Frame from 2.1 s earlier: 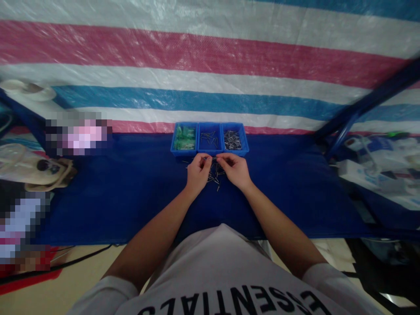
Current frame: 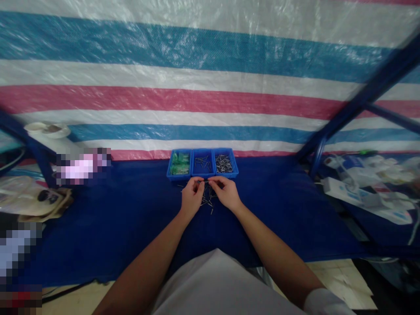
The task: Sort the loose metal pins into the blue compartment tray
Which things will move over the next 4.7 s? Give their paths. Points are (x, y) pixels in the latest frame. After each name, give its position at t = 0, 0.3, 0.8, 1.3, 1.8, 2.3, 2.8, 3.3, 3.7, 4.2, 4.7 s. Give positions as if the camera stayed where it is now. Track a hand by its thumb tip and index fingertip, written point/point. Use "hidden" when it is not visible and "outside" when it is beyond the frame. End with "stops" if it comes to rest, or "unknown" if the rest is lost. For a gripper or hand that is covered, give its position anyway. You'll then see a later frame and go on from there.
left hand: (203, 182)/(203, 181) (202, 183)/(203, 181) (202, 183)/(202, 183) (202, 183)/(202, 183) (202, 181)/(202, 186) (204, 182)/(207, 184) (208, 184)/(208, 183) (205, 182)/(206, 186) (206, 183)/(207, 189) (205, 182)/(205, 189) (203, 181)/(203, 194)

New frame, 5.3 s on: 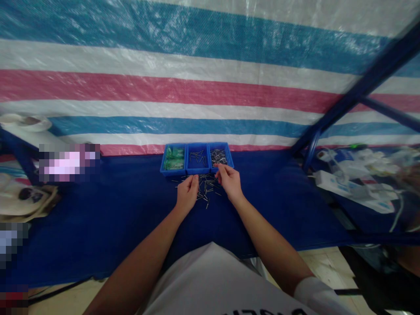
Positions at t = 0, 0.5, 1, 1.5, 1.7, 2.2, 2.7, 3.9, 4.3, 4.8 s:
thin metal pin: hidden (221, 186) (214, 181) (206, 179) (206, 178) stops
left hand: (197, 176)/(197, 189) (197, 176)/(197, 189) (202, 178)/(202, 183) (203, 180)/(203, 180) stops
right hand: (219, 163)/(213, 166) (225, 186)/(225, 183) (216, 183)/(217, 183) (208, 180)/(207, 180) (208, 178)/(207, 178) (209, 176)/(207, 176) stops

